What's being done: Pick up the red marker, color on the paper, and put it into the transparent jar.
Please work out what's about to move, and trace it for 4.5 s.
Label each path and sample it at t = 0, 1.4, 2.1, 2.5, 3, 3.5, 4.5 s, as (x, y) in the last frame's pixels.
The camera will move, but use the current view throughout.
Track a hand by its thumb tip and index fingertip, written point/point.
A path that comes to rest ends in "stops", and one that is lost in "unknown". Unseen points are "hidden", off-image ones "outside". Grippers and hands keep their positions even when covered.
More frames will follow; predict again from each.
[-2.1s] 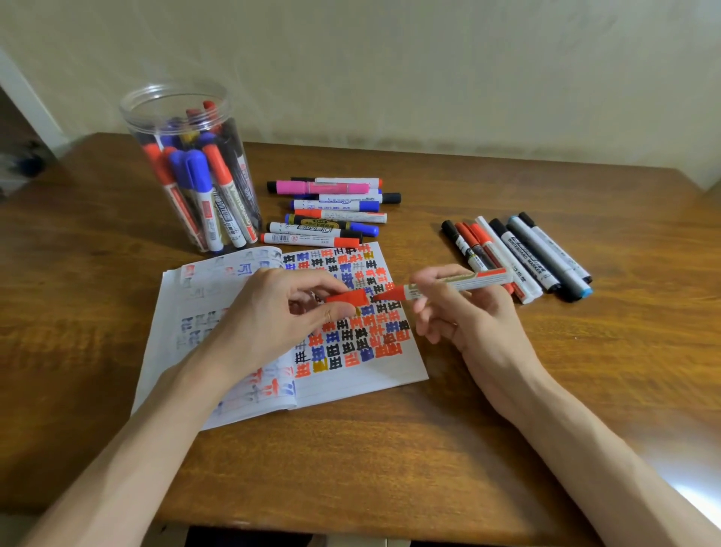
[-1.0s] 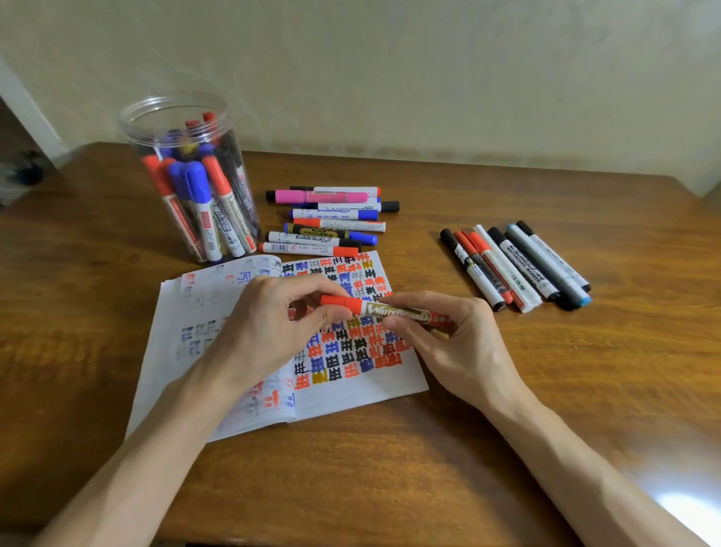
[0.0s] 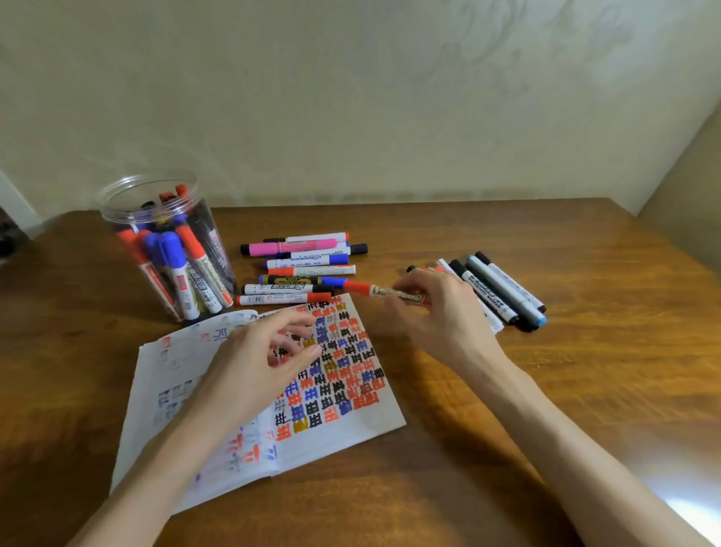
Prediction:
red whiteboard marker with dark label: (385, 293) (112, 150) (148, 150) (178, 191) (180, 209) hidden hidden
red marker with white barrel: (284, 299) (284, 299) (284, 299) (284, 299) (284, 299) (283, 299) (358, 305)
left hand: (321, 345)/(319, 309) (84, 114)/(81, 95) (122, 122)/(114, 100) (160, 160)/(162, 150) (215, 226)/(181, 196) (260, 277)/(258, 249) (338, 336)/(335, 348)
right hand: (387, 292)/(393, 284) (259, 218)/(254, 212) (277, 234)/(275, 220) (291, 263)/(287, 239) (303, 264)/(300, 243) (316, 300)/(320, 281) (343, 295)/(347, 329)

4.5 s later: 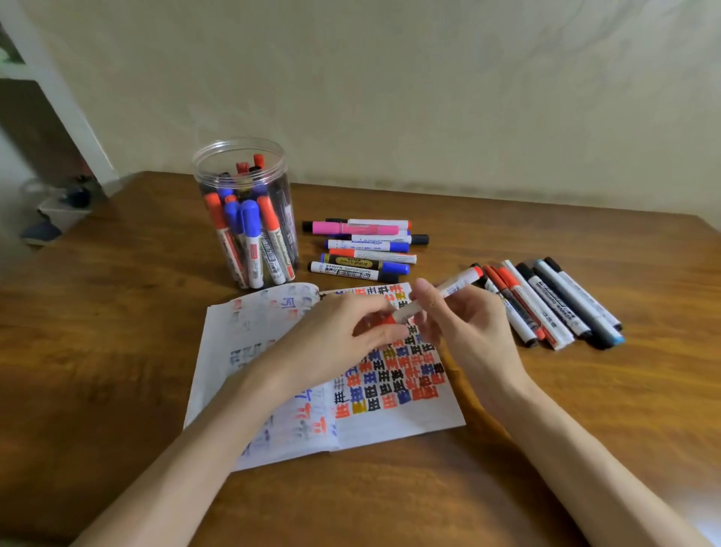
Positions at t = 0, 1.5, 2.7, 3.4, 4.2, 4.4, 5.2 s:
red marker with white barrel: (433, 297) (429, 297) (425, 302) (437, 303) (531, 271) (459, 284) (395, 374)
left hand: (408, 325)/(401, 336) (390, 328)/(383, 331) (392, 333)/(388, 342) (389, 329)/(385, 357) (338, 301)/(341, 328) (366, 300)/(374, 317) (341, 311)/(341, 319)
right hand: (419, 284)/(417, 319) (401, 294)/(398, 322) (399, 297)/(395, 329) (406, 302)/(401, 330) (493, 255)/(476, 282) (425, 282)/(419, 310) (351, 389)/(353, 403)

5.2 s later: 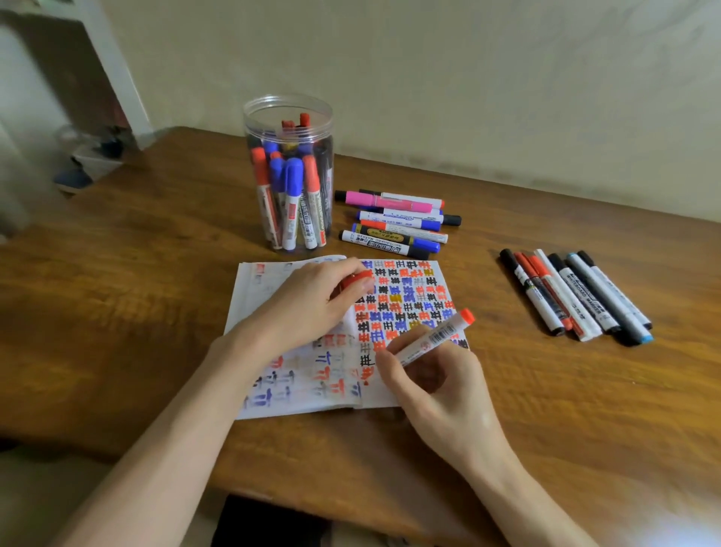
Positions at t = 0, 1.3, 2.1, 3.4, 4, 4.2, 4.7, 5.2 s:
red marker with white barrel: (428, 342) (429, 343) (431, 344) (440, 342) (441, 338) (464, 320) (486, 238) (451, 260)
left hand: (375, 278)/(373, 287) (377, 281)/(371, 287) (376, 283)/(372, 285) (376, 278)/(372, 290) (373, 274)/(374, 273) (371, 276)/(385, 257) (382, 272)/(387, 273) (383, 282)/(391, 274)
right hand: (382, 351)/(383, 365) (384, 360)/(388, 370) (385, 356)/(385, 363) (388, 354)/(392, 365) (389, 352)/(393, 362) (414, 325)/(416, 337) (448, 236)/(444, 247) (425, 253)/(420, 265)

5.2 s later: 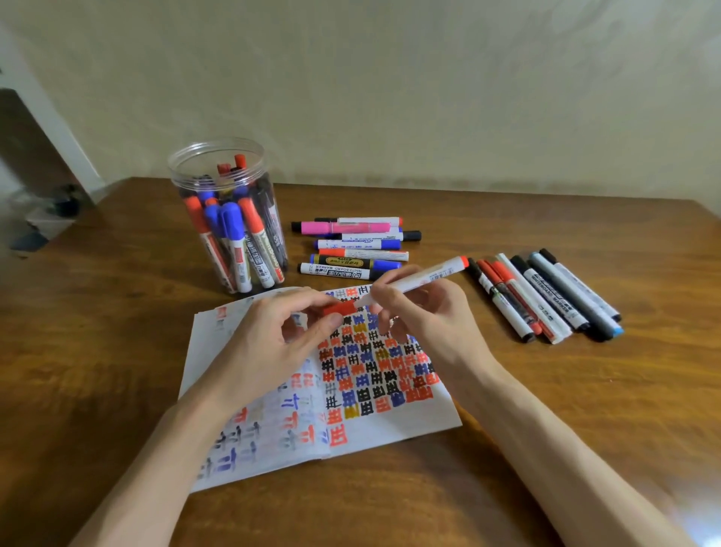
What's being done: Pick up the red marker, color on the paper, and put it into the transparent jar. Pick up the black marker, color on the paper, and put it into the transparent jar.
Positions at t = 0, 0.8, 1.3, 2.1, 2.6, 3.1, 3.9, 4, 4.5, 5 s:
red marker with white barrel: (403, 284) (370, 299) (372, 300) (175, 96) (205, 114) (220, 107) (231, 119) (236, 122) (242, 168) hidden
left hand: (337, 317)/(346, 306) (326, 311)/(333, 286) (332, 312)/(340, 295) (144, 56)/(142, 30) (184, 86)/(169, 45) (203, 90)/(175, 43) (257, 139)/(215, 62) (278, 171)/(229, 64) (276, 182)/(237, 126) (278, 195)/(241, 156)
right hand: (373, 282)/(373, 294) (393, 303)/(384, 293) (394, 302)/(382, 297) (388, 277)/(383, 251) (390, 276)/(384, 257) (390, 276)/(383, 265) (387, 281)/(378, 273) (386, 283)/(378, 274) (382, 285)/(374, 276) (387, 282)/(381, 273)

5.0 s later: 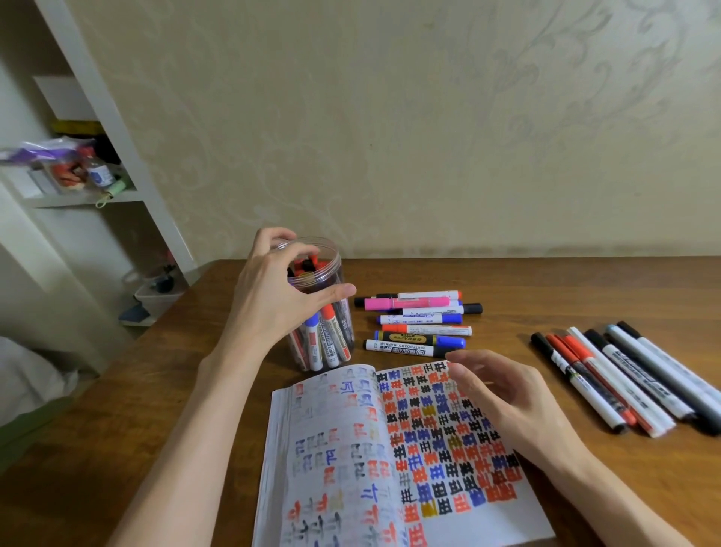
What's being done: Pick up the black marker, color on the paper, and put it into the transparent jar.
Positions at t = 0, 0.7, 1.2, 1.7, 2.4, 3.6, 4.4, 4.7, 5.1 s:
black marker with white barrel: (409, 348) (416, 351) (428, 319) (475, 356) (543, 340) (585, 447) stops
left hand: (352, 290)/(317, 253) (430, 361)/(436, 330) (433, 323)/(429, 305) (450, 374)/(440, 353) (407, 373)/(421, 377) (421, 389)/(424, 375) stops
right hand: (457, 368)/(448, 356) (480, 363)/(479, 339) (472, 360)/(473, 350) (476, 351)/(463, 384) (530, 328)/(516, 346) (541, 446)/(545, 467) (537, 451)/(543, 473) (539, 449)/(546, 468) (540, 450)/(547, 468)

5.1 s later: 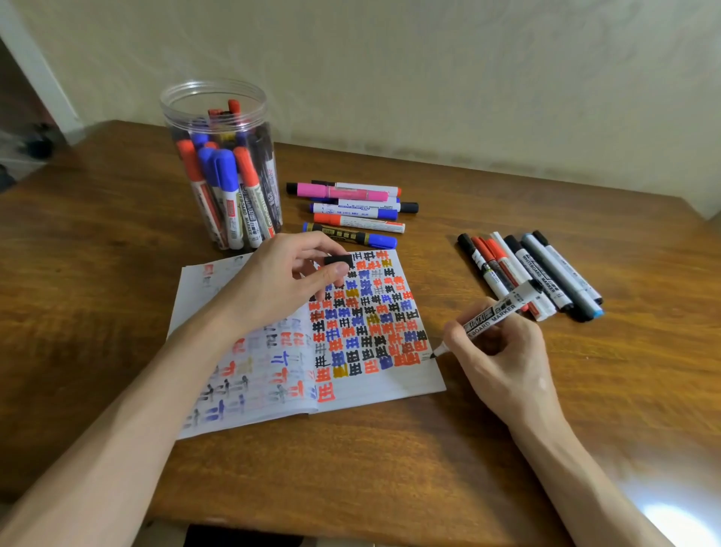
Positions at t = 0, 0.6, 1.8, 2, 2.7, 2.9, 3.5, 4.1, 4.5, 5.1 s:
black marker with white barrel: (489, 318) (484, 320) (498, 312) (506, 291) (446, 230) (434, 233) (386, 252) (377, 261) (378, 263) (336, 229)
left hand: (345, 266)/(348, 256) (344, 266)/(347, 255) (346, 266)/(350, 256) (350, 269)/(355, 255) (343, 257)/(346, 240) (345, 257)/(347, 240) (344, 256)/(350, 244) (340, 260)/(352, 242) (343, 261)/(353, 244) (321, 200)/(327, 189)
right hand: (447, 324)/(451, 337) (437, 326)/(443, 342) (457, 318)/(459, 332) (463, 287)/(461, 292) (431, 224)/(419, 226) (422, 226)/(411, 232) (385, 259)/(377, 251) (382, 271)/(378, 256) (381, 272)/(378, 258) (350, 268)/(343, 247)

